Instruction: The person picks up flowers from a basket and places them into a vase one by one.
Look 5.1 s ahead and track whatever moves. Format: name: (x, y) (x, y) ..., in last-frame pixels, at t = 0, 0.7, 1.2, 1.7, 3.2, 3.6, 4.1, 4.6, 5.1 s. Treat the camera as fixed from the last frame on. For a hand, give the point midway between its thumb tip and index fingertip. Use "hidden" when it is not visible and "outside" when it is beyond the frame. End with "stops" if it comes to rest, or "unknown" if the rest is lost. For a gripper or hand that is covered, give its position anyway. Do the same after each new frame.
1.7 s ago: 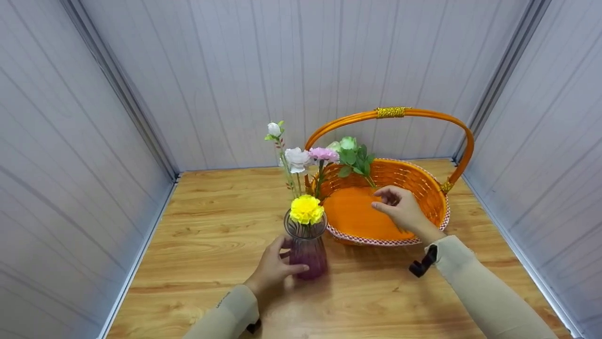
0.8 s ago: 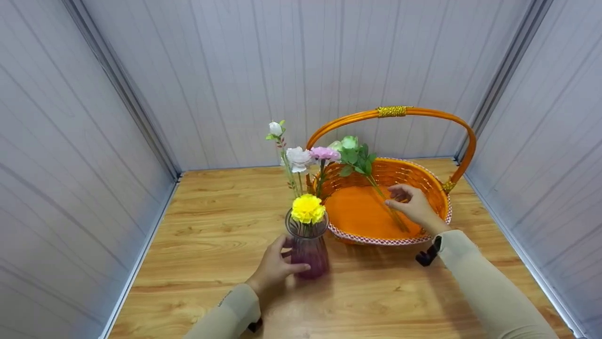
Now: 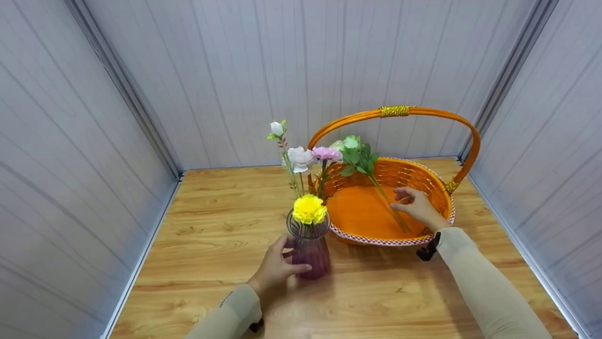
cream white rose: (365, 172) (365, 172) (365, 172) (366, 173) (366, 170) (367, 167) (367, 162) (372, 157) (382, 154)
right hand: (389, 196) (387, 202) (386, 206) (387, 210) (391, 196) (393, 192) (391, 190) (393, 184) (395, 185)

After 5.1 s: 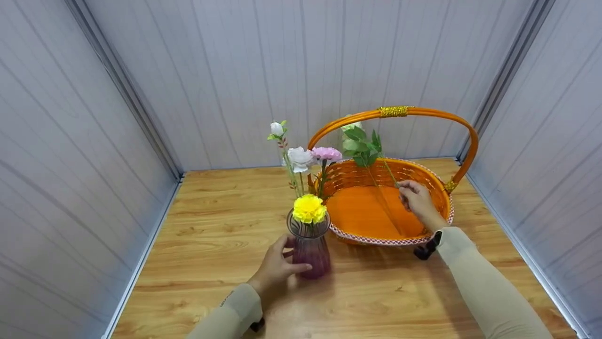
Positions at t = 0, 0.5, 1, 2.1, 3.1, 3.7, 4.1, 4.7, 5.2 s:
cream white rose: (381, 154) (383, 149) (397, 157) (410, 175) (425, 176) (422, 168) (421, 161) (418, 156) (400, 156)
right hand: (394, 185) (388, 186) (379, 193) (371, 203) (374, 199) (370, 199) (366, 194) (359, 187) (346, 194)

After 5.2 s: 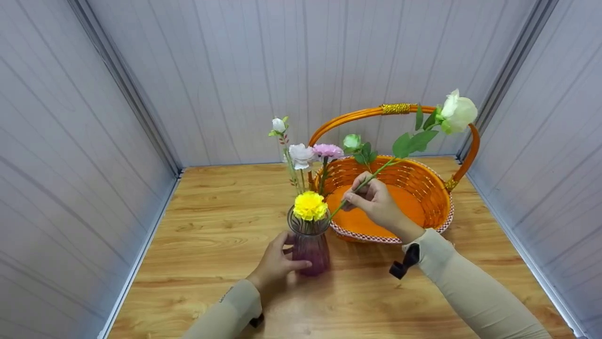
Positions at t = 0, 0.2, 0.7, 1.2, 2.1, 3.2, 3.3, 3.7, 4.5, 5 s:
cream white rose: (402, 153) (397, 154) (397, 157) (388, 160) (378, 158) (351, 170) stops
right hand: (347, 192) (344, 194) (345, 190) (342, 187) (341, 182) (329, 194) (330, 195) (332, 198) (353, 198) (370, 195)

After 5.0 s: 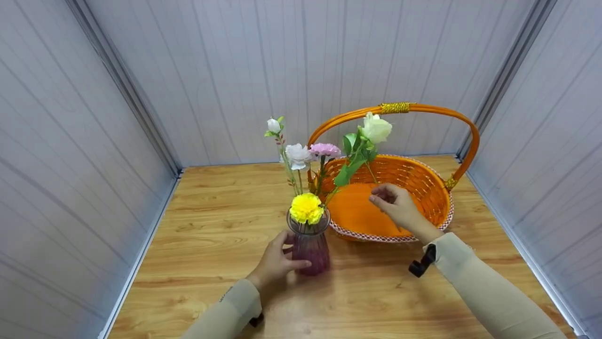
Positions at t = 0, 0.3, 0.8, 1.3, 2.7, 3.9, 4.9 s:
right hand: (368, 195) (375, 193) (385, 192) (387, 189) (380, 199) (381, 200) (394, 190)

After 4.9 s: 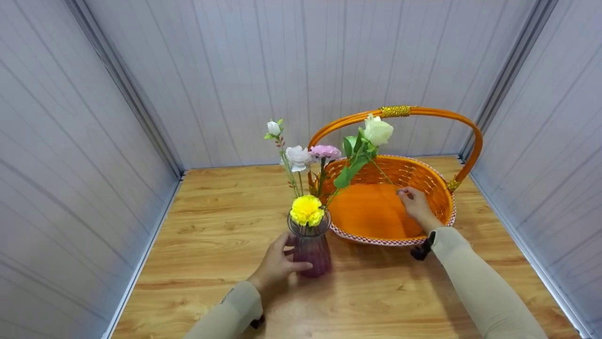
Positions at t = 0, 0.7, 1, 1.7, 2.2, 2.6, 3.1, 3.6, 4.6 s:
light green rose: (378, 168) (389, 160) (393, 158) (400, 160) (410, 165) (413, 172) (414, 176) (418, 170) (410, 166)
right hand: (396, 191) (400, 185) (400, 181) (389, 186) (387, 194) (384, 195) (384, 195) (385, 194) (382, 187)

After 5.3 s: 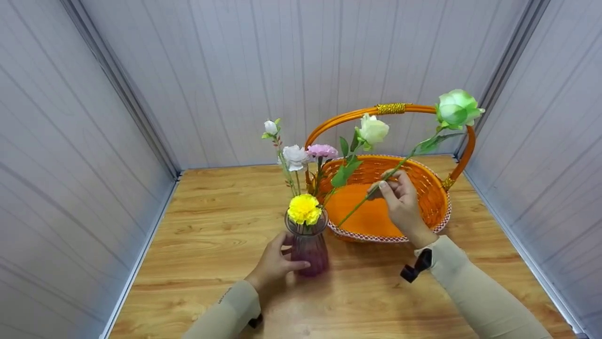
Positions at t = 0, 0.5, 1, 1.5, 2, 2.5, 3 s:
light green rose: (405, 159) (404, 157) (391, 156) (357, 161) (338, 167) (322, 171) (321, 173)
right hand: (378, 178) (380, 171) (363, 174) (338, 183) (321, 196) (313, 200) (316, 199)

